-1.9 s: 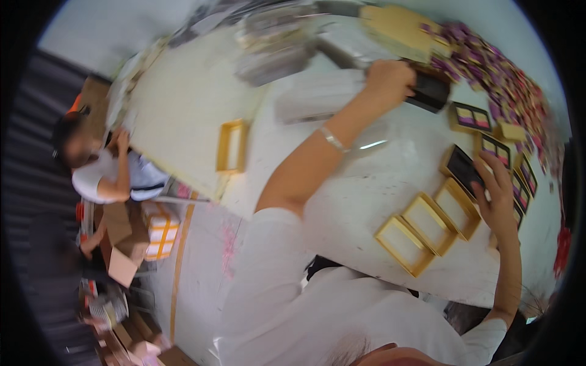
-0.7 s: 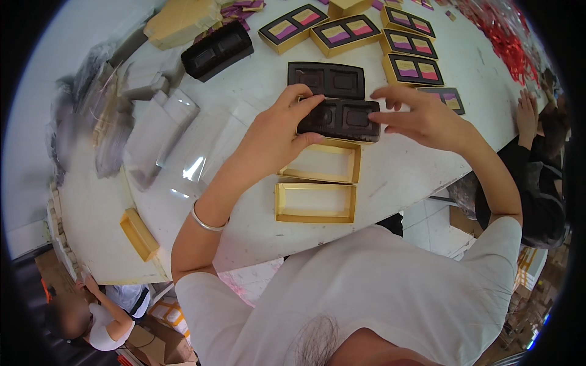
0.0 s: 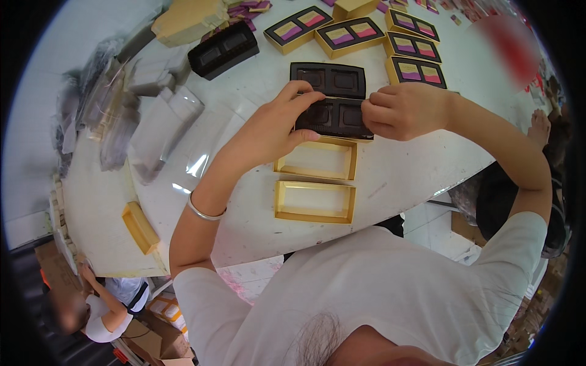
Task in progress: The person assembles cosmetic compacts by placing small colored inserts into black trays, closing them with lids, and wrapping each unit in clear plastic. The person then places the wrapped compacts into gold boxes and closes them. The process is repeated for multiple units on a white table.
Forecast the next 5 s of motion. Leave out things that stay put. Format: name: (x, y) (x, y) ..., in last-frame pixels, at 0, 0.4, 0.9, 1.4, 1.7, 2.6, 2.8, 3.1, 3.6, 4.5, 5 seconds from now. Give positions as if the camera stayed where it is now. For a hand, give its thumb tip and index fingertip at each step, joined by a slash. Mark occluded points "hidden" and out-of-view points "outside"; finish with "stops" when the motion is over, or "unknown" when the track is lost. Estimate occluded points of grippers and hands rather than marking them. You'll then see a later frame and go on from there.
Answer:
dark brown plastic tray: (334, 118) (332, 123) (322, 114) (322, 116) (329, 114) stops
dark brown plastic tray: hidden hidden hidden (225, 47) (227, 60) (331, 168) (356, 161) (322, 160) (322, 161) (323, 150) (323, 150)
dark brown plastic tray: hidden hidden hidden hidden hidden hidden hidden hidden hidden (223, 55) (358, 110)
gold cardboard box: (334, 124) (332, 128) (323, 120) (322, 120) (330, 117) stops
gold cardboard box: (315, 201) (315, 201) (315, 201) (315, 201) (315, 201) (315, 201) (315, 201) (315, 201) (315, 201) (312, 214) (322, 187)
left hand: (312, 135)/(320, 98) (306, 144)/(315, 106) (308, 144)/(319, 118) (226, 61)/(220, 53) (209, 51)/(208, 50) (284, 139)/(292, 115) (301, 182)/(300, 135) (306, 183)/(304, 137) (306, 177)/(312, 139) (302, 227)/(301, 185) (309, 207)/(301, 168)
right hand: (384, 120)/(376, 115) (370, 149)/(362, 128) (357, 139)/(358, 124) (342, 113)/(331, 92) (336, 101)/(331, 81) (369, 172)/(330, 150) (382, 178)/(357, 143) (361, 183)/(340, 147) (365, 178)/(344, 158) (257, 56)/(256, 50) (376, 97)/(366, 73)

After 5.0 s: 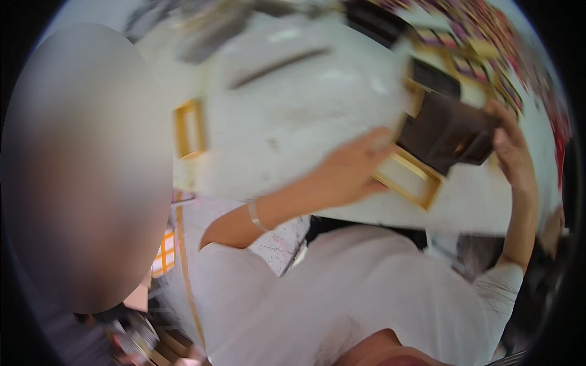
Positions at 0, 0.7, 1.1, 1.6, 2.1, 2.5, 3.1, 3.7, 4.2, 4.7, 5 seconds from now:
dark brown plastic tray: (461, 131) (422, 193) (420, 190) (419, 185) (440, 130) stops
dark brown plastic tray: hidden hidden hidden hidden (372, 19) (366, 10) (410, 181) (417, 184) (402, 186) (400, 183) (397, 183)
gold cardboard box: (407, 178) (418, 194) (416, 191) (417, 187) (437, 132) stops
gold cardboard box: (190, 129) (190, 129) (190, 129) (190, 129) (282, 160) (390, 173) (408, 180) (408, 184) (402, 188) (399, 185) (395, 185)
left hand: (383, 192)/(397, 152) (384, 205)/(406, 164) (384, 204)/(404, 165) (389, 201)/(401, 158) (275, 194)/(252, 149) (358, 192)/(378, 148) (377, 194)/(399, 147) (376, 196)/(396, 161) (371, 196)/(396, 166) (372, 189)/(398, 159) (367, 187)/(393, 158)
right hand: (488, 125)/(480, 107) (448, 221)/(447, 201) (439, 221)/(435, 209) (430, 213)/(435, 197) (397, 35)/(399, 24) (386, 22)/(390, 16) (436, 167)/(436, 178) (437, 182)/(436, 164) (426, 225)/(420, 200) (434, 210)/(423, 198) (433, 213)/(424, 200)

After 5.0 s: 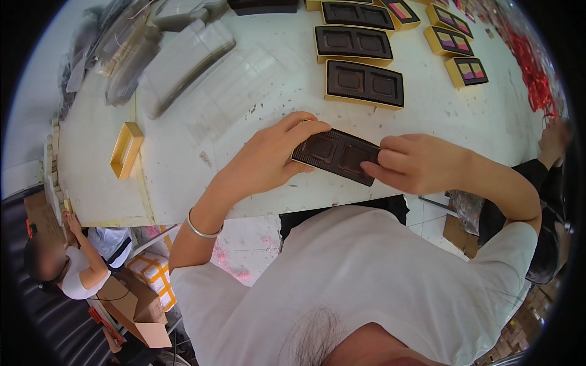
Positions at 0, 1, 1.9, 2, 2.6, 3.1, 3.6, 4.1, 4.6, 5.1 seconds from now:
dark brown plastic tray: (337, 155) (357, 90) stops
dark brown plastic tray: hidden hidden (390, 135) (382, 154) (368, 153) (362, 154) (368, 143) stops
gold cardboard box: (335, 157) (357, 94) stops
gold cardboard box: (127, 150) (129, 157) (348, 150) (359, 152) (366, 155) (362, 154) (367, 140) stops
left hand: (308, 168)/(325, 129) (142, 178)/(137, 176) (328, 175)/(325, 116) (334, 176)/(340, 120) (337, 176)/(352, 132) (332, 177)/(349, 136) (349, 181)/(347, 129) (302, 16)/(301, 13) outside outside
right hand: (391, 173)/(374, 164) (369, 62)/(362, 44) (423, 116)/(416, 108) (411, 139)/(404, 135) (398, 184)/(386, 152) (404, 177)/(390, 159) (407, 35)/(402, 6) outside outside outside

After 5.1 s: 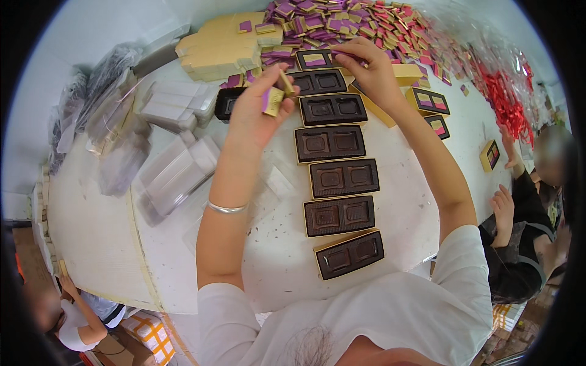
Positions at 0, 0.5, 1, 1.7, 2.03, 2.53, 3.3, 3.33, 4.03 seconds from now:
handful of purple and gold packets: (277, 94) (257, 84) (263, 82) (268, 83) (272, 83) (272, 92) (274, 89) (275, 89) hidden
purple and gold packet: hidden (302, 90) (303, 83) (302, 87) (293, 75) (294, 92) (297, 89) (298, 89) (301, 86)
purple and gold packet: hidden hidden hidden hidden hidden hidden (300, 91) (302, 91) (313, 114)
left hand: (271, 67)/(282, 70) (278, 80)/(275, 74) (281, 81)/(275, 74) (284, 86)/(277, 75) (292, 78)/(289, 71) (284, 91)/(278, 79) (294, 82)/(299, 71) (296, 81)/(300, 73) (310, 119)/(301, 96)
right hand: (331, 65)/(327, 56) (307, 96)/(300, 88) (303, 81)/(301, 76) (304, 82)/(296, 71) (301, 81)/(294, 70) (300, 99)/(299, 93) (314, 106)/(304, 87) (315, 107)/(307, 87) (328, 121)/(322, 111)

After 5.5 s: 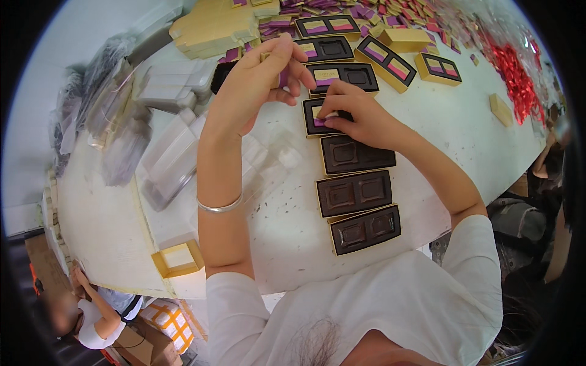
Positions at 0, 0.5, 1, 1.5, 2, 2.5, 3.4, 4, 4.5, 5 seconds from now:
handful of purple and gold packets: (277, 73) (314, 108) hidden hidden hidden hidden hidden hidden hidden hidden
purple and gold packet: hidden (324, 109) (340, 170) (339, 160) (342, 154) stops
purple and gold packet: hidden hidden hidden hidden hidden (379, 148) (346, 195) (340, 193) (338, 190) (342, 197)
purple and gold packet: hidden hidden hidden hidden hidden (362, 132) (315, 189) (314, 186) (353, 239) (353, 237)
left hand: (289, 36)/(304, 61) (288, 58)/(344, 75) (328, 166)/(327, 138) (328, 177)/(324, 140) (332, 168)/(327, 143) (359, 161)/(344, 108) (314, 195)/(306, 187) (315, 192)/(305, 183) (331, 233)/(335, 239) (344, 251)/(349, 240)
right hand: (325, 125)/(323, 119) (338, 124)/(326, 102) (343, 174)/(342, 163) (340, 166)/(339, 157) (361, 12)/outside (391, 116)/(346, 110) (352, 211)/(338, 191) (344, 202)/(344, 192) (348, 193)/(346, 190) (360, 246)/(358, 236)

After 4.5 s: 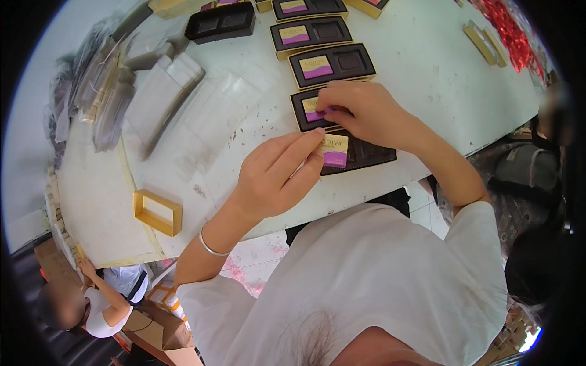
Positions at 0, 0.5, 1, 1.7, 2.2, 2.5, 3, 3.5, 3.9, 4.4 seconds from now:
handful of pink and gold packets: hidden hidden hidden outside outside (305, 15) outside (264, 4) (254, 9) outside
pink and gold packet: hidden hidden hidden hidden hidden (329, 51) (336, 82) stops
left hand: (311, 151)/(313, 153) (333, 181)/(335, 165) (322, 164)/(315, 140) (285, 38)/(287, 41) outside outside outside (287, 18)/(282, 9) outside outside
right hand: (329, 112)/(326, 108) (350, 173)/(345, 159) (390, 56)/(388, 45) outside outside outside outside outside outside (285, 4)/outside

